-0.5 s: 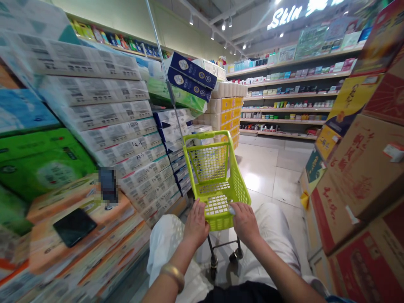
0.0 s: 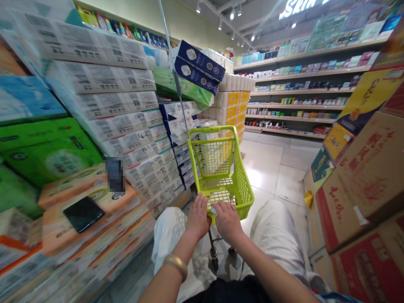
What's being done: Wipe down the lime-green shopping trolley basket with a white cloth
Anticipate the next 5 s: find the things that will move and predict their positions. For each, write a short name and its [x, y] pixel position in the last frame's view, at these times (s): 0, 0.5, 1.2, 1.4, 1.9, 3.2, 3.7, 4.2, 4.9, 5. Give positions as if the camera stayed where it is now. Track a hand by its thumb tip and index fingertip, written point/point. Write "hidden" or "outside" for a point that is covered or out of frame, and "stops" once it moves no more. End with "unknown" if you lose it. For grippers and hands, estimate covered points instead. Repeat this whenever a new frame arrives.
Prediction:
white cloth: [214, 210] [215, 210] [214, 211] [222, 212] [226, 210] [232, 206] [219, 215] [214, 216] [237, 209] [240, 208]
right hand: [220, 214]/[211, 205] [220, 213]/[213, 205] [220, 215]/[212, 208] [228, 215]/[219, 206] [233, 215]/[221, 206] [236, 211]/[230, 209] [219, 213]/[217, 211] [213, 213]/[213, 214] [235, 206]/[233, 204] [237, 206]/[234, 203]

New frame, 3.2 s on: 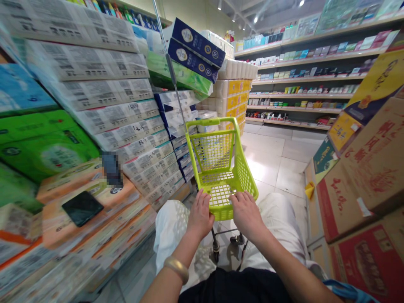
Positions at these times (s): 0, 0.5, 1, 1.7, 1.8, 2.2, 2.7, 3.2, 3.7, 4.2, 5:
white cloth: [232, 199] [218, 208] [213, 209] [237, 202] [239, 201] [217, 207] [213, 207] hidden hidden hidden hidden
right hand: [236, 204]/[229, 202] [219, 206]/[216, 205] [213, 206]/[212, 207] [235, 199]/[233, 197] [237, 199]/[234, 196] [217, 206]/[213, 203] [214, 209]/[210, 205] [221, 207]/[217, 205] [226, 204]/[222, 201] [235, 201]/[231, 197] [222, 209]/[217, 206]

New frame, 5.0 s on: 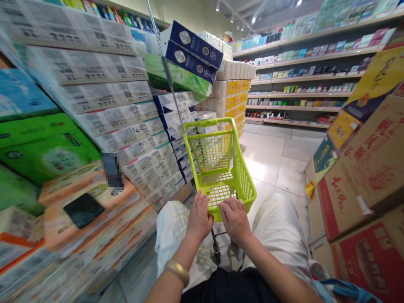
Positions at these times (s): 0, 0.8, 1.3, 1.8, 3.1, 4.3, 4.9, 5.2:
lime-green shopping trolley: [218, 170] [217, 170] [214, 170] [220, 174] [230, 170] [228, 171] stops
left hand: [206, 214]/[211, 200] [207, 214]/[212, 200] [199, 210]/[205, 199] [199, 217]/[207, 203] [211, 220]/[216, 199] [217, 228]/[221, 221] [213, 228]/[217, 219] [214, 227]/[218, 220]
right hand: [222, 209]/[217, 206] [241, 198]/[237, 196] [229, 199]/[227, 202] [231, 210]/[229, 211] [219, 225]/[213, 222] [225, 216]/[221, 216] [225, 212]/[221, 212] [228, 202]/[225, 202]

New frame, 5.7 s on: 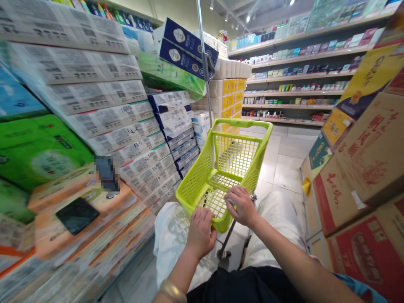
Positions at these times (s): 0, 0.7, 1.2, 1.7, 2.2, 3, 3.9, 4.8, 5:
white cloth: hidden [222, 212] [224, 208] [227, 204] hidden hidden hidden [216, 211] [224, 193]
left hand: [211, 228]/[215, 220] [210, 228]/[214, 220] [209, 228]/[213, 220] [207, 229]/[212, 220] [206, 229]/[212, 222] [207, 228]/[210, 222] [207, 230]/[212, 220] [206, 224]/[210, 215] [206, 223]/[211, 213]
right hand: [227, 201]/[224, 201] [221, 213]/[218, 212] [222, 208]/[218, 208] [224, 203]/[220, 203] [224, 202]/[221, 201] [215, 221]/[211, 220] [224, 198]/[221, 198] [215, 210]/[212, 211] [221, 192]/[219, 193]

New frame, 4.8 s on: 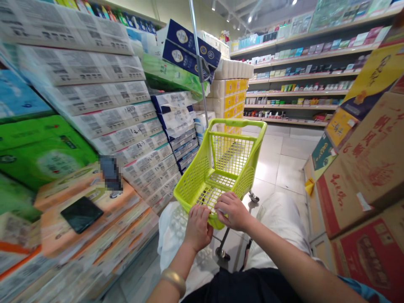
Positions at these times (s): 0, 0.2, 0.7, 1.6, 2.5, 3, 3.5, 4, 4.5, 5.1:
lime-green shopping trolley: [221, 170] [221, 169] [222, 170] [237, 169] [231, 167] stops
white cloth: [219, 211] [227, 193] [221, 210] [232, 192] [229, 179] hidden hidden hidden hidden [228, 178]
left hand: [208, 224]/[212, 215] [208, 223]/[214, 213] [209, 224]/[214, 215] [212, 214]/[217, 208] [199, 211]/[206, 205] [216, 196]/[219, 183] [218, 194]/[218, 197] [214, 191]/[213, 195] stops
right hand: [217, 210]/[215, 212] [224, 192]/[222, 194] [219, 209]/[216, 210] [229, 192]/[229, 194] [227, 183]/[231, 186] [217, 192]/[217, 191] [221, 191]/[218, 189] [221, 185]/[218, 183] [229, 181]/[226, 178] [228, 182]/[225, 180]

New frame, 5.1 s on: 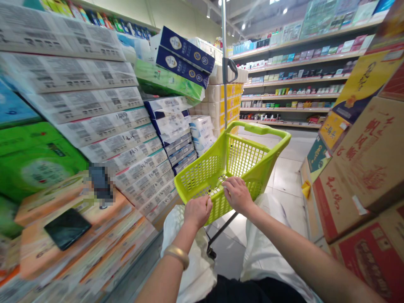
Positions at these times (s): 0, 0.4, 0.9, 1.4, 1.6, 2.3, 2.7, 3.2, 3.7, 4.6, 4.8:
lime-green shopping trolley: [230, 172] [231, 172] [230, 173] [228, 171] [226, 170] [225, 170] [223, 175] [222, 179] [222, 179] [226, 181] [227, 180]
white cloth: [224, 184] [227, 183] [217, 192] hidden hidden hidden hidden hidden hidden hidden hidden
left hand: [209, 199]/[210, 202] [209, 200]/[209, 203] [209, 200]/[208, 204] [204, 198]/[204, 203] [200, 196]/[200, 202] [192, 197]/[193, 200] [189, 202]/[190, 187] [203, 212]/[203, 194] [203, 214]/[205, 199] stops
right hand: [224, 189]/[221, 186] [227, 186]/[224, 185] [218, 195]/[215, 193] [221, 187]/[219, 185] [217, 186]/[215, 185] [210, 189]/[208, 188] [202, 194]/[202, 193] [208, 198]/[206, 196] [209, 197]/[208, 197] [231, 185]/[227, 183] [217, 196]/[214, 194]

